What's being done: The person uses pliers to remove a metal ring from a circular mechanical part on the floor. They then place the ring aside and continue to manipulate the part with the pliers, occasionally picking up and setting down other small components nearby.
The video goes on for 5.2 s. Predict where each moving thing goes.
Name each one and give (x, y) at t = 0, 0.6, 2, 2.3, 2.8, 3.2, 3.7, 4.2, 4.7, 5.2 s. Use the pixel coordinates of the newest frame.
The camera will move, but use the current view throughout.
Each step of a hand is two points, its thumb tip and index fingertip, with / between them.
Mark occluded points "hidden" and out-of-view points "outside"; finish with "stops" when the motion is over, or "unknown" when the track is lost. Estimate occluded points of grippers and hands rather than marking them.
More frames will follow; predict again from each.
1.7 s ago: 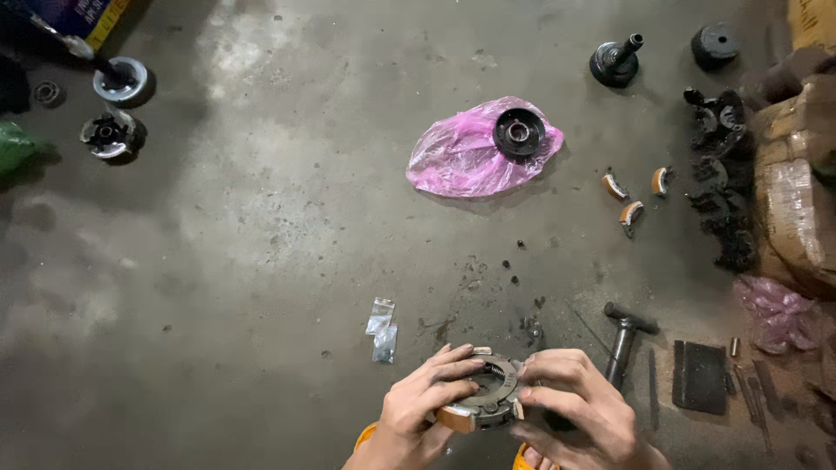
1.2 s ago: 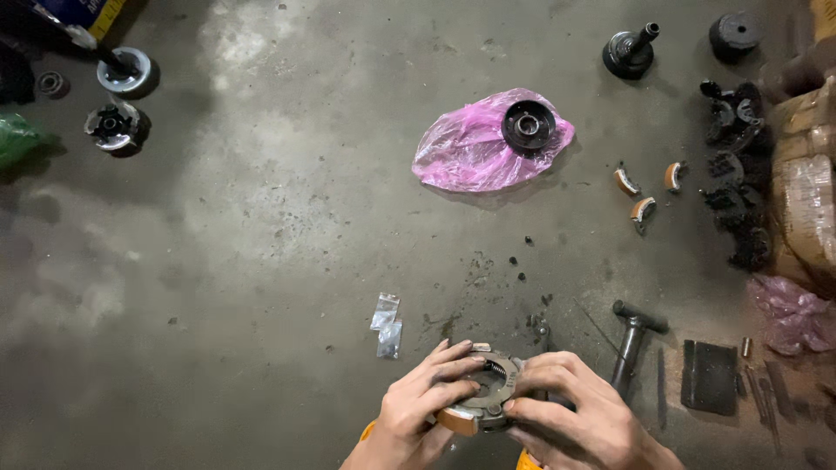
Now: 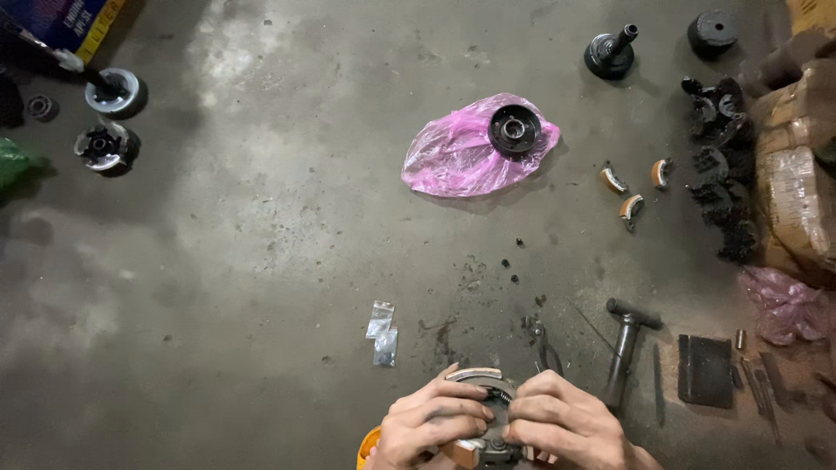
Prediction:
round metal clutch shoe assembly: (483, 414) (473, 379) (410, 379) (409, 372) (424, 351) (438, 349) (449, 339) stops
metal pliers: (543, 350) (543, 350) (474, 324) (517, 346) (616, 365) (576, 346) (517, 363) (510, 363) (606, 341) (485, 348)
left hand: (460, 443)/(481, 429) (473, 425)/(444, 350) (411, 400)/(408, 391) (410, 389)/(408, 382) (423, 371)/(418, 368) (437, 368)/(432, 366) (442, 353)/(427, 365) (478, 371)/(479, 382) (440, 364)/(432, 366) (452, 359)/(429, 365)
right hand: (523, 458)/(508, 433) (497, 413)/(498, 399) (477, 323)/(472, 311) (516, 359)/(510, 331) (624, 399)/(594, 368) (582, 386)/(581, 336) (534, 372)/(509, 334) (525, 385)/(505, 365) (583, 337)/(578, 328) (483, 355)/(476, 348)

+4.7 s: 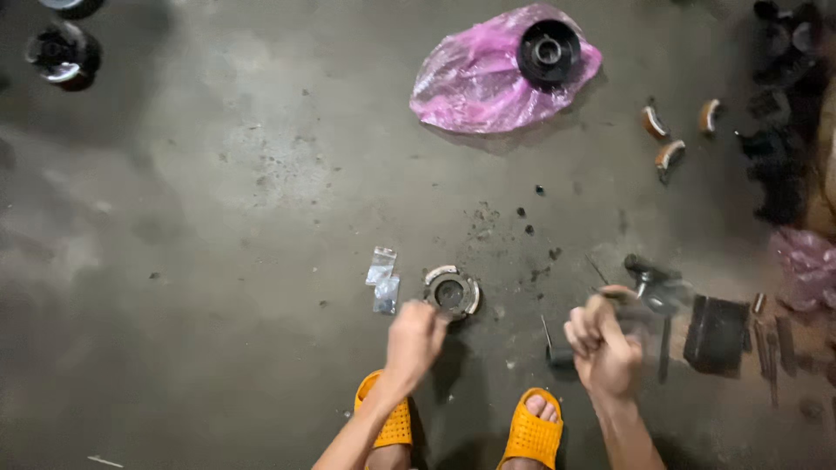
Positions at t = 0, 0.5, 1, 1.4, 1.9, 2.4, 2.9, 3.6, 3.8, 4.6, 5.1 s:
round metal clutch shoe assembly: (451, 292) (452, 294) (462, 271) (468, 272) (468, 284) (466, 290) (486, 283) stops
metal pliers: (627, 308) (489, 302) (501, 279) (507, 274) (503, 340) (492, 335) (503, 329) stops
left hand: (441, 318)/(433, 320) (454, 312)/(429, 315) (469, 282)/(443, 290) (472, 280)/(446, 288) (465, 300)/(464, 296) (464, 310)/(457, 296) (475, 295)/(457, 298) (430, 242)/(434, 242) (441, 270)/(435, 276) (485, 307)/(481, 303) (483, 310)/(479, 304)
right hand: (604, 303)/(601, 294) (487, 310)/(479, 301) (498, 286)/(492, 287) (502, 286)/(494, 297) (503, 352)/(505, 370) (488, 346)/(491, 348) (490, 337)/(494, 343) (486, 337)/(496, 356) (487, 335)/(494, 350) stops

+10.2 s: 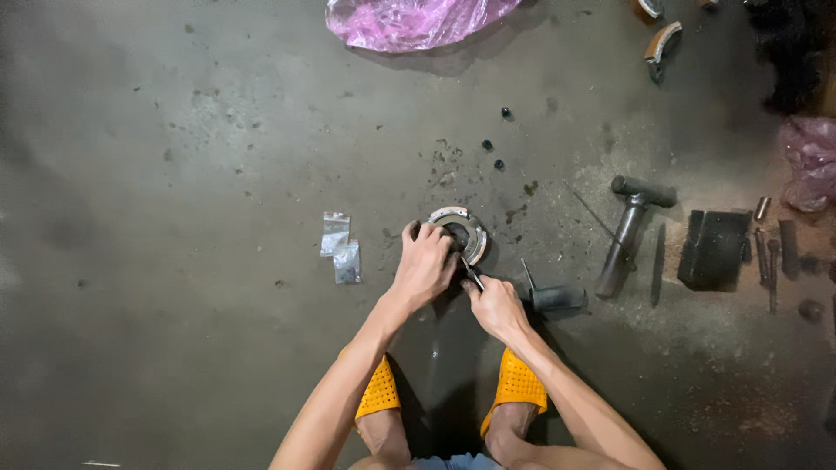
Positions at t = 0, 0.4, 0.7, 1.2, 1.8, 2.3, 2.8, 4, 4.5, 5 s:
metal pliers: (473, 275) (474, 275) (474, 275) (475, 274) (476, 274) (475, 276) (493, 265) (475, 271) stops
left hand: (455, 259)/(446, 252) (455, 259)/(448, 254) (457, 261)/(450, 258) (452, 267)/(456, 263) (461, 269)/(458, 266) (461, 262)/(454, 259) (477, 281)/(472, 278) (459, 270)/(455, 258) (457, 269)/(448, 259) (457, 255)/(450, 254)
right hand: (469, 280)/(474, 293) (472, 281)/(476, 295) (471, 281)/(477, 295) (471, 279)/(475, 295) (468, 283)/(473, 299) (471, 280)/(474, 297) (488, 270)/(487, 284) (468, 277)/(475, 296) stops

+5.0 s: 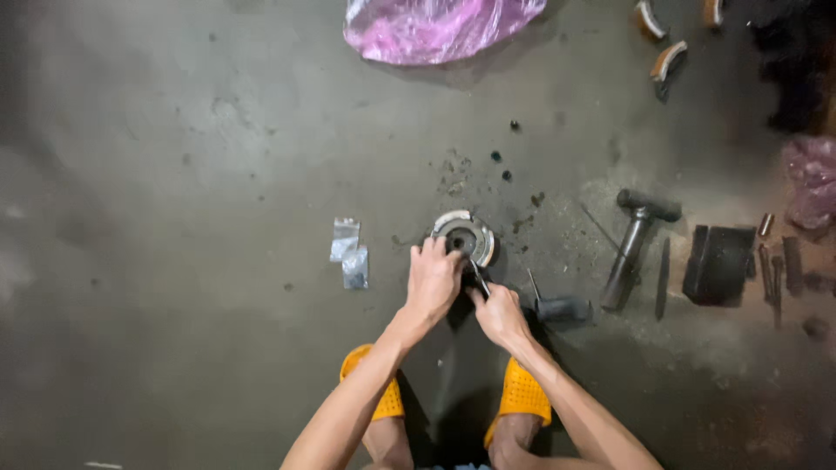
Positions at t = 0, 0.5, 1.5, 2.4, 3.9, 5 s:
metal pliers: (479, 279) (478, 285) (485, 316) (456, 278) (507, 295) (484, 295)
left hand: (463, 264)/(456, 263) (435, 177)/(443, 159) (464, 165)/(466, 164) (436, 266)/(436, 264) (442, 253)/(437, 228) (456, 260)/(442, 228)
right hand: (476, 287)/(479, 303) (468, 292)/(474, 303) (480, 326)/(495, 344) (454, 288)/(462, 306) (501, 310)/(494, 306) (472, 300)/(477, 312)

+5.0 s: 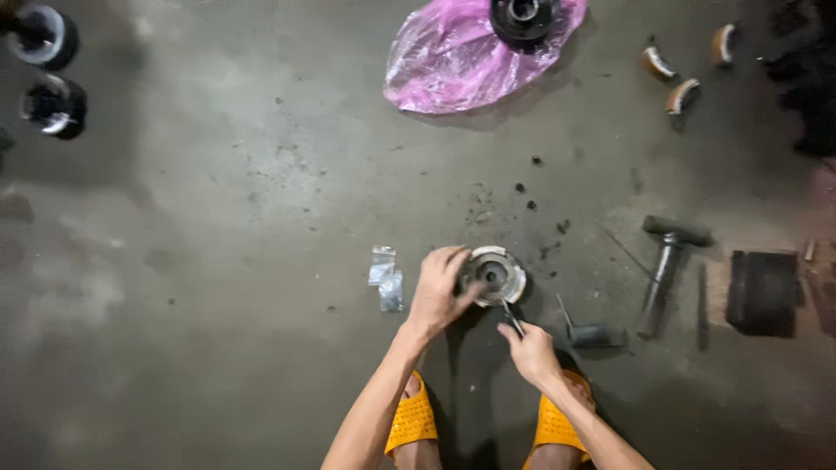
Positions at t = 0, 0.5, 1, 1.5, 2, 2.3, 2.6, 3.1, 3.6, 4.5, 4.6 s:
left hand: (483, 283)/(469, 252) (424, 251)/(424, 247) (466, 289)/(459, 289) (468, 313)/(470, 313) (486, 296)/(484, 290) (489, 299)/(485, 289) (489, 302)/(484, 296) (485, 312)/(485, 296) (484, 307)/(481, 297) (485, 306)/(481, 299) (490, 302)/(481, 297)
right hand: (502, 326)/(507, 339) (498, 327)/(499, 342) (497, 325)/(509, 345) (499, 325)/(510, 343) (496, 324)/(506, 340) (496, 324)/(506, 340) (495, 325)/(507, 341) (498, 326)/(505, 339) (512, 343)/(512, 340) (511, 303)/(513, 313) (517, 314)/(516, 325)

